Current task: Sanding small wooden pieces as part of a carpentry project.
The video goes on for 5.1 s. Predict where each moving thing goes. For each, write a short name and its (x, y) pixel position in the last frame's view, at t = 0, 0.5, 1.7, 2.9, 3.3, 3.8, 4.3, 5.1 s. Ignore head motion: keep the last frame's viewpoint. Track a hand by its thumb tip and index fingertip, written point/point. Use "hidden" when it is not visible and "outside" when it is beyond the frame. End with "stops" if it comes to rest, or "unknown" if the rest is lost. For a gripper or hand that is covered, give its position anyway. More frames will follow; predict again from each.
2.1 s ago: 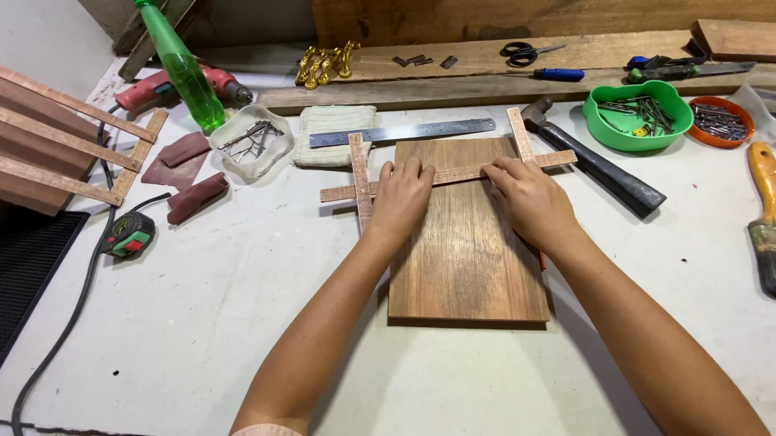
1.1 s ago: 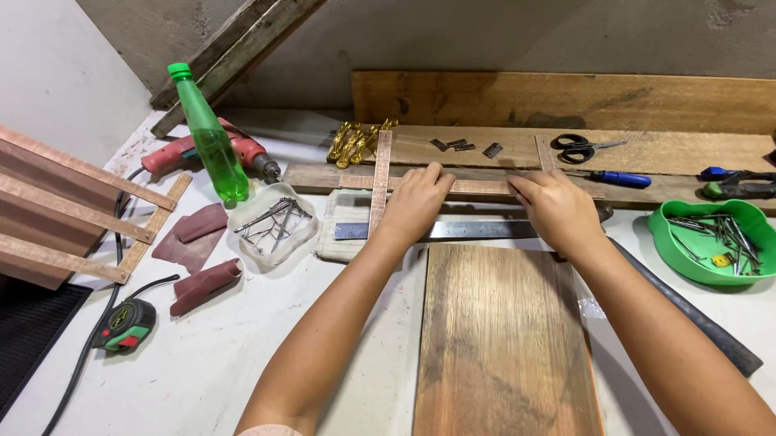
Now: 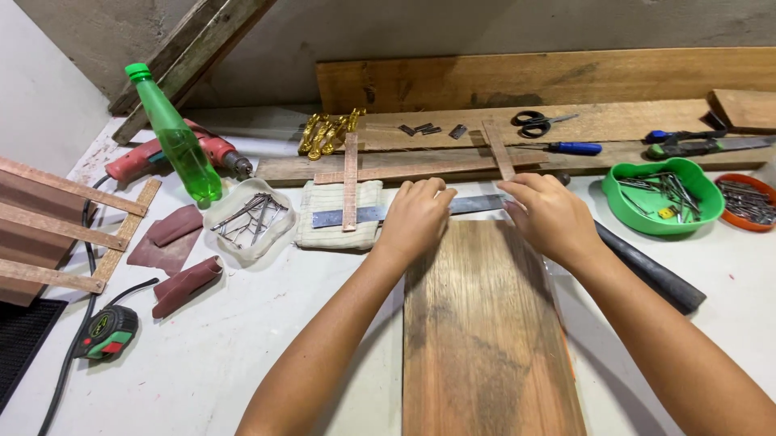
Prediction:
left hand: (446, 209)/(451, 192) (580, 273)/(589, 258) outside outside outside outside outside outside
right hand: (506, 207)/(503, 187) (645, 289)/(650, 263) outside outside outside outside outside outside

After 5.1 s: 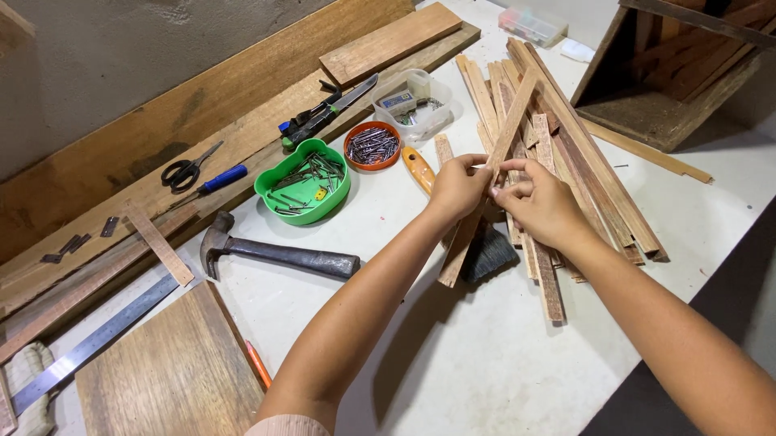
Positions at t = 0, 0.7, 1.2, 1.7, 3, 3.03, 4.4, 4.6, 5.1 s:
long pale wooden strip: (491, 176) (449, 205) (231, 345) outside outside outside outside outside outside
rolled maroon sandpaper: hidden hidden outside outside outside outside outside (112, 425) (112, 399)
left hand: (492, 166)/(491, 161) (438, 232)/(426, 209) (264, 314)/(283, 315) (189, 412)/(163, 365) outside outside outside/(60, 423) (180, 404)/(88, 355) (207, 403)/(130, 355)
right hand: (493, 194)/(502, 171) (441, 226)/(432, 203) (246, 342)/(223, 307) (154, 413)/(137, 388) outside outside outside (162, 397)/(123, 389) (144, 386)/(137, 364)

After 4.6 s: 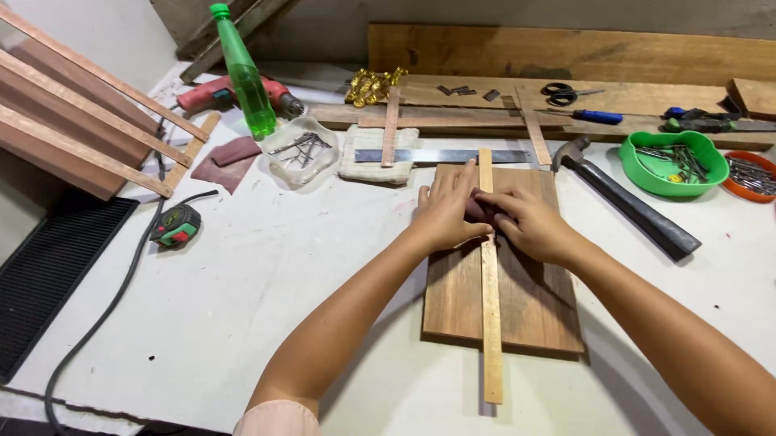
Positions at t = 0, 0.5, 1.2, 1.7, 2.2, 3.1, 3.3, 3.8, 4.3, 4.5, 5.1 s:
long pale wooden strip: (489, 264) (490, 260) (493, 261) (493, 257) (492, 259) (493, 268) (496, 267) (497, 257) (499, 260) (496, 250) (498, 253)
rolled maroon sandpaper: (478, 210) (477, 195) (480, 207) (483, 163) (485, 171) (483, 165) (482, 185) (486, 180) (480, 227) (482, 200) (484, 223)
left hand: (490, 235)/(470, 159) (495, 249)/(463, 180) (493, 253)/(459, 178) (492, 260)/(462, 182) (490, 259)/(458, 177) (494, 255)/(461, 176) (496, 252)/(459, 175) (488, 272)/(467, 182) (494, 272)/(463, 182) (498, 263)/(465, 179) (495, 269)/(464, 179)
right hand: (497, 221)/(479, 196) (480, 205)/(477, 188) (486, 222)/(484, 203) (490, 172)/(490, 157) (491, 183)/(491, 168) (489, 172)/(486, 159) (495, 193)/(489, 177) (484, 193)/(481, 179) (493, 239)/(485, 222) (489, 214)/(484, 199) (499, 237)/(490, 219)

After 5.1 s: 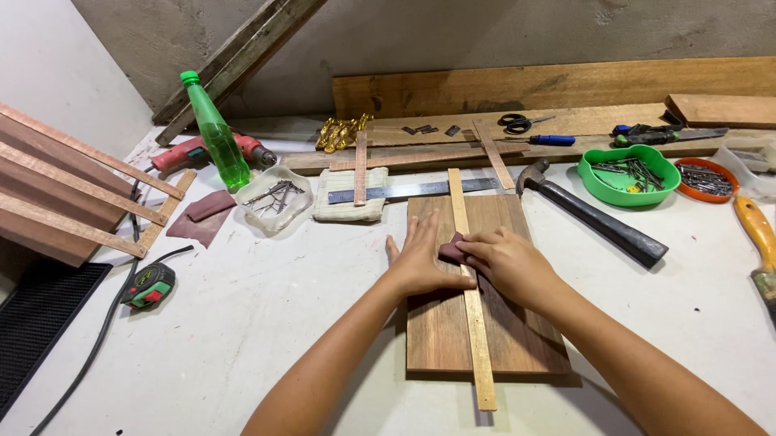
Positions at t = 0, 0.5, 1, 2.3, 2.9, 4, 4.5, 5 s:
long pale wooden strip: (468, 279) (465, 259) (464, 252) (459, 232) (454, 228) (459, 220) stops
rolled maroon sandpaper: (455, 249) (451, 229) (450, 212) (461, 246) (456, 270) (463, 281) (459, 265) (459, 267)
left hand: (472, 294)/(433, 210) (468, 311)/(435, 215) (472, 306)/(434, 226) (473, 290)/(451, 206) (469, 319)/(446, 218) (463, 317)/(463, 227) (463, 249)/(466, 229) (460, 243)/(467, 235)
right hand: (472, 262)/(461, 245) (463, 237)/(459, 219) (462, 223)/(457, 208) (472, 260)/(465, 247) (473, 279)/(462, 265) (481, 291)/(465, 276) (479, 276)/(466, 262) (480, 275)/(464, 259)

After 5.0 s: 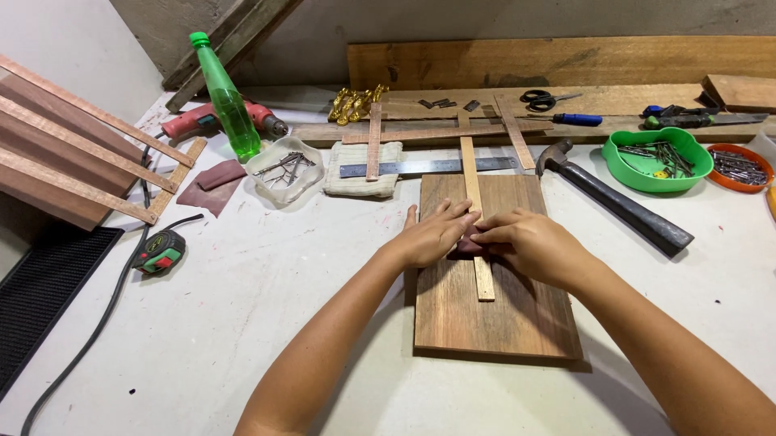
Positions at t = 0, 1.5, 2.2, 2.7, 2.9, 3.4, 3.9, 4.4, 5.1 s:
long pale wooden strip: (473, 197) (481, 229) (483, 256) (483, 257) (484, 260) stops
rolled maroon sandpaper: (468, 243) (475, 193) (468, 193) (473, 209) (469, 188) (472, 219) (462, 182) (463, 172) (463, 199)
left hand: (470, 219)/(477, 213) (474, 253)/(476, 244) (475, 273)/(481, 265) (485, 258)/(473, 236) (484, 261)/(473, 239) (481, 276)/(483, 265) (476, 275)/(480, 265) (479, 283)/(482, 264) (493, 327)/(478, 265)
right hand: (489, 251)/(473, 236) (487, 204)/(480, 191) (480, 204)/(474, 192) (485, 221)/(478, 210) (480, 197)/(473, 186) (486, 230)/(475, 216) (476, 194)/(468, 181) (478, 182)/(468, 170) (485, 207)/(471, 196)

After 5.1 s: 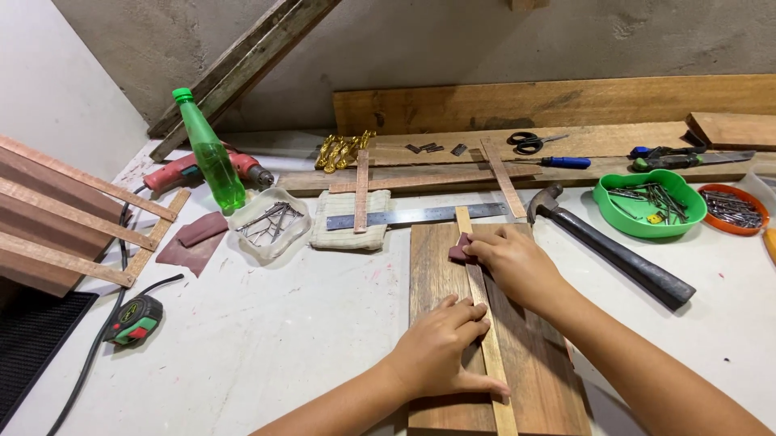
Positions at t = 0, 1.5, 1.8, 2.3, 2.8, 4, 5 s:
long pale wooden strip: (486, 327) (486, 321) (484, 316) (480, 302) (472, 285) (461, 247) (465, 251)
rolled maroon sandpaper: (462, 249) (466, 275) (461, 248) (464, 271) (459, 251) (461, 277) (458, 243)
left hand: (502, 399)/(482, 326) (530, 432)/(499, 335) outside/(498, 331) (515, 410)/(508, 338) outside/(506, 332) (487, 366)/(479, 336) (481, 357)/(480, 340)
right hand: (485, 258)/(470, 246) (493, 289)/(475, 272) (483, 258)/(469, 248) (484, 285)/(472, 271) (478, 264)/(466, 249) (478, 290)/(469, 279) (473, 252)/(465, 241)

